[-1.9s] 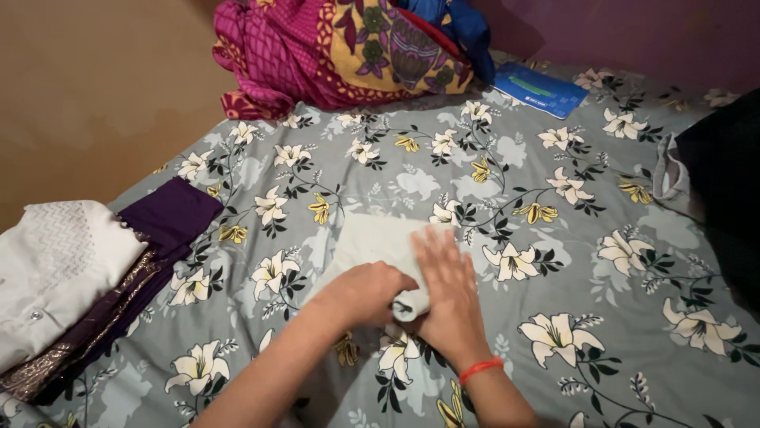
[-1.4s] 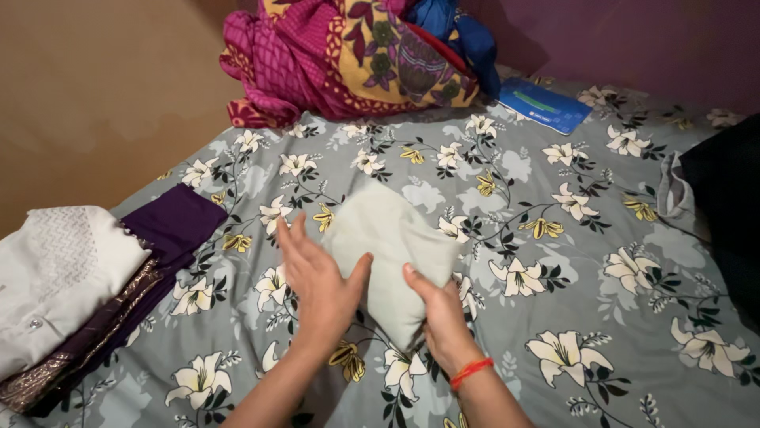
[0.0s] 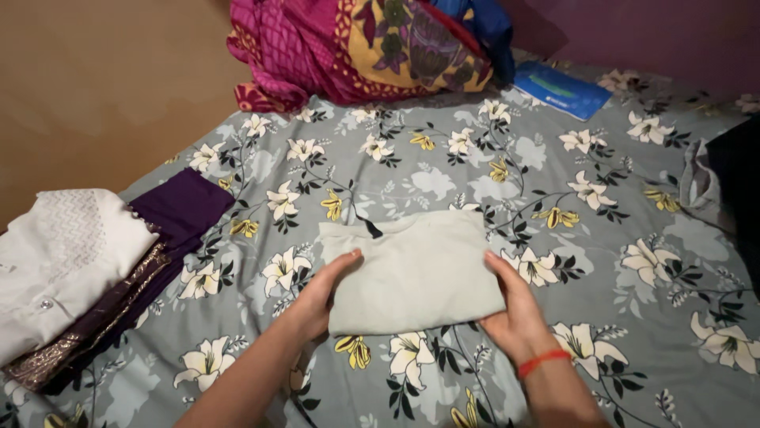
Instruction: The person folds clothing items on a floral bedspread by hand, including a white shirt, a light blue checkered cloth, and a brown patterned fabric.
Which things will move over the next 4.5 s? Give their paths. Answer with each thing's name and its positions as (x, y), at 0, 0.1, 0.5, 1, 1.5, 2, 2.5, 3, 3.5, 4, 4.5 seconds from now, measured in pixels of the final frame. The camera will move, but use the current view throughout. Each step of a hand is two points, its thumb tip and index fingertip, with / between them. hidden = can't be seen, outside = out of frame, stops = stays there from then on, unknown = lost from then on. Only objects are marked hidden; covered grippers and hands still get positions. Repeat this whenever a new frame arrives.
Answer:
pale grey-green folded shirt: (411, 273) (408, 274) (413, 270) (407, 279) (402, 287) (302, 262) (96, 223) (19, 242) outside outside outside
left hand: (356, 255)/(369, 259) (353, 243)/(367, 249) (359, 251)/(372, 259) (350, 265)/(362, 266) (339, 274)/(354, 268) (229, 263)/(257, 257) (17, 229)/(46, 217) outside outside outside (118, 295)/(48, 267)
right hand: (489, 255)/(472, 250) (467, 253)/(453, 249) (471, 240)/(460, 238) (483, 269)/(478, 261) (465, 283)/(462, 276) (350, 236)/(357, 216) (167, 188)/(169, 157) (128, 220)/(143, 192) (208, 263)/(209, 229) (212, 262)/(204, 233) (221, 260)/(214, 238)

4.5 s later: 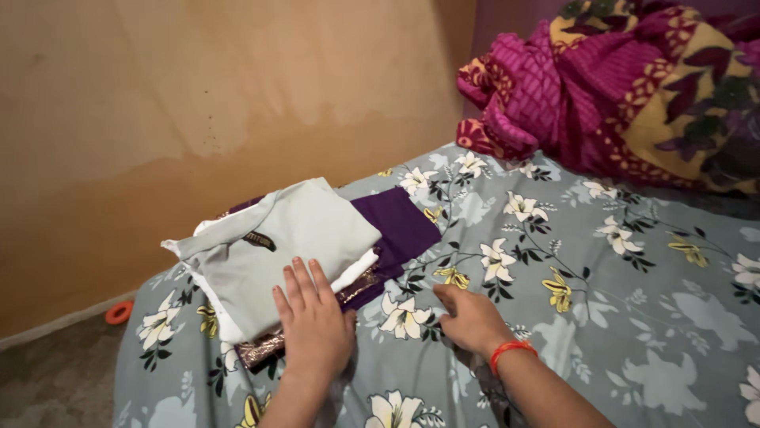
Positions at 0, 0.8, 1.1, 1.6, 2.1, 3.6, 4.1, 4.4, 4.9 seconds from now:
left hand: (351, 313)/(311, 261) (407, 360)/(364, 299) (392, 354)/(372, 326) (668, 381)/(676, 319) outside outside outside unknown
right hand: (443, 316)/(438, 285) (503, 338)/(499, 329) (608, 368)/(602, 338) outside unknown

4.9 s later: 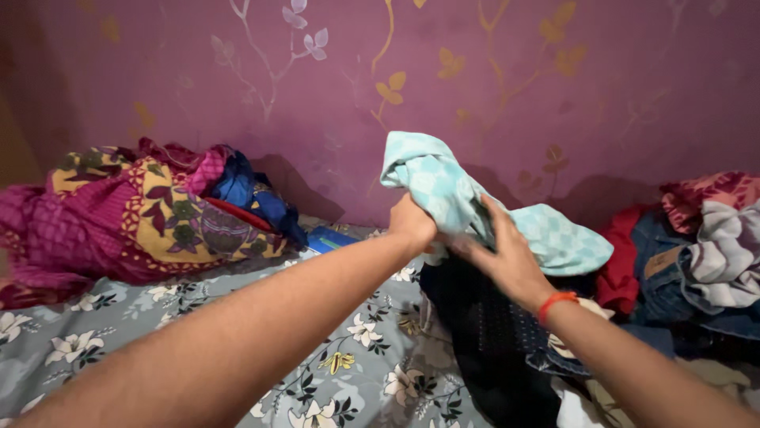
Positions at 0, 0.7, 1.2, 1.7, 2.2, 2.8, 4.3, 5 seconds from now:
light blue checkered cloth: (475, 204) (364, 218) (299, 255) (284, 272) (330, 223) (241, 306) (239, 316) (295, 266)
navy polka-dot garment: (505, 315) (534, 301) (518, 283) (456, 302) stops
left hand: (440, 200)/(441, 204) (279, 145)/(269, 141) (287, 171)/(290, 156) (244, 156)/(233, 145) (123, 141)/(131, 123) (247, 136)/(263, 118) (282, 192)/(250, 176) (204, 179)/(208, 176)
right hand: (468, 233)/(479, 197) (537, 331)/(538, 304) (442, 295)/(459, 278) (353, 230)/(358, 240) (408, 175)/(419, 197) (330, 163)/(322, 143) (273, 226)/(266, 218) (354, 158)/(374, 186)

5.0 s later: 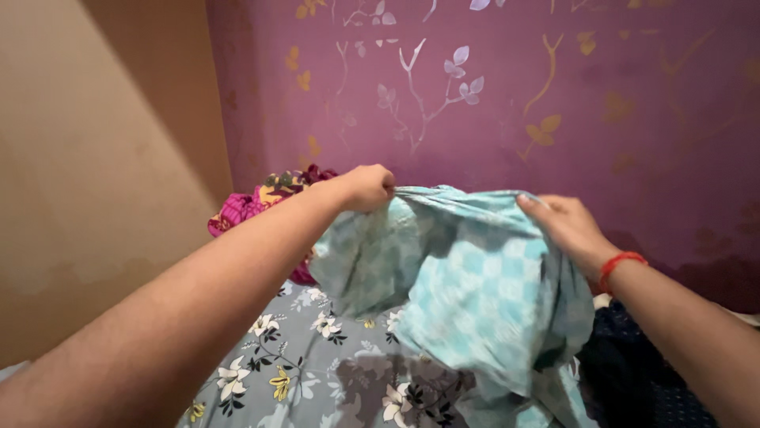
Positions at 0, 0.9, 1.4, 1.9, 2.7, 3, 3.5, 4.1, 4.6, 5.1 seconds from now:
light blue checkered cloth: (463, 285) (426, 312) (425, 299) (433, 333) (447, 337) (443, 317) (423, 289) (418, 285) (410, 325) (412, 338)
left hand: (384, 201)/(384, 199) (416, 201)/(410, 183) (304, 153)/(300, 144) (434, 221)/(442, 210) (448, 267)/(422, 235) (438, 233)/(435, 220) (404, 170)/(412, 173) (362, 163)/(371, 163) (415, 261)/(416, 217) (469, 261)/(458, 228)
right hand: (521, 198)/(533, 226) (495, 243)/(481, 222) (573, 230)/(569, 223) (454, 233)/(455, 214) (505, 203)/(488, 188) (484, 169)/(483, 164) (521, 217)/(519, 203) (533, 227)/(546, 246) (521, 230)/(515, 233) (479, 241)/(483, 247)

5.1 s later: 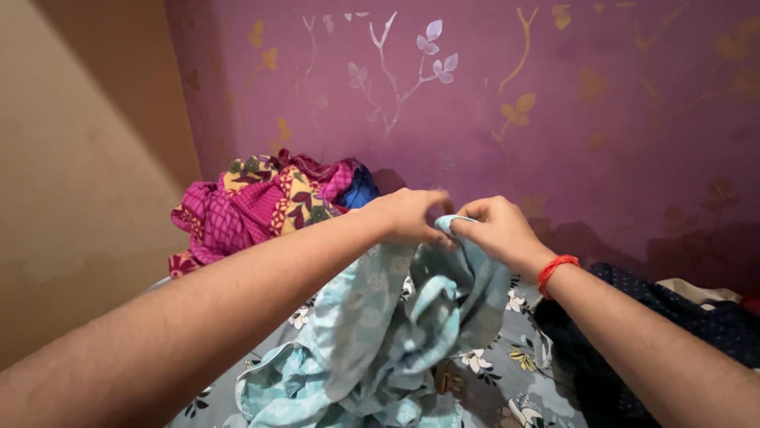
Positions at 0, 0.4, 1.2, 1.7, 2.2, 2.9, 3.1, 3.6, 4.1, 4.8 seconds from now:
light blue checkered cloth: (386, 327) (380, 299) (381, 359) (351, 372) (350, 376) (365, 343) (368, 343) (376, 335) (401, 344) (446, 287)
left hand: (443, 246)/(432, 212) (404, 184)/(408, 175) (332, 252)/(343, 252) (336, 294)/(342, 271) (323, 301)/(328, 292) (327, 275)/(327, 260) (371, 269)/(368, 269) (443, 239)/(437, 230) (489, 252)/(475, 236) (517, 163)/(501, 177)
right hand: (452, 225)/(457, 231) (475, 208)/(475, 218) (485, 239)/(502, 243) (414, 318)/(416, 318) (407, 372)/(409, 357) (457, 244)/(454, 232) (461, 243)/(462, 229) (458, 220)/(448, 214) (488, 229)/(477, 231) (531, 166)/(516, 152)

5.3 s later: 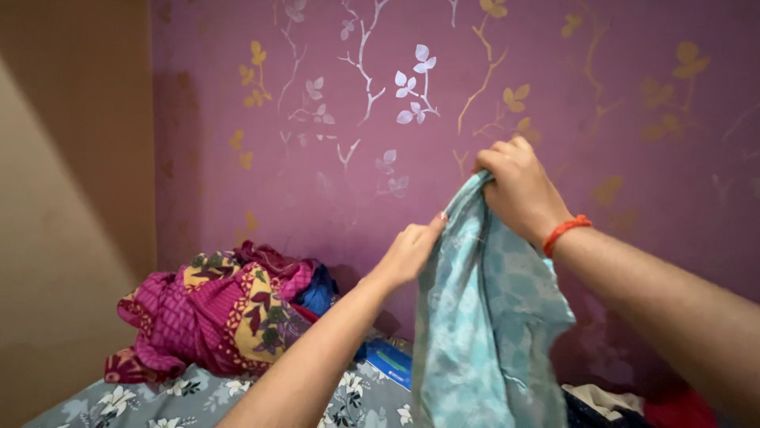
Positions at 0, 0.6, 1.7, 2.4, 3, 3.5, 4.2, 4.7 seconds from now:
light blue checkered cloth: (487, 315) (459, 326) (423, 370) (389, 293) (373, 332) (360, 321) (347, 383) outside
left hand: (440, 215)/(430, 251) (399, 269)/(412, 261) (246, 303)/(232, 292) (224, 143)/(229, 151) (190, 221)/(189, 216) (245, 212)/(263, 233) (151, 389)/(186, 363) outside
right hand: (492, 178)/(477, 173) (553, 203)/(542, 193) (566, 285)/(561, 275) (551, 227)/(542, 227) (507, 266)/(521, 258) (484, 253)/(476, 260) (466, 392)/(454, 361) outside

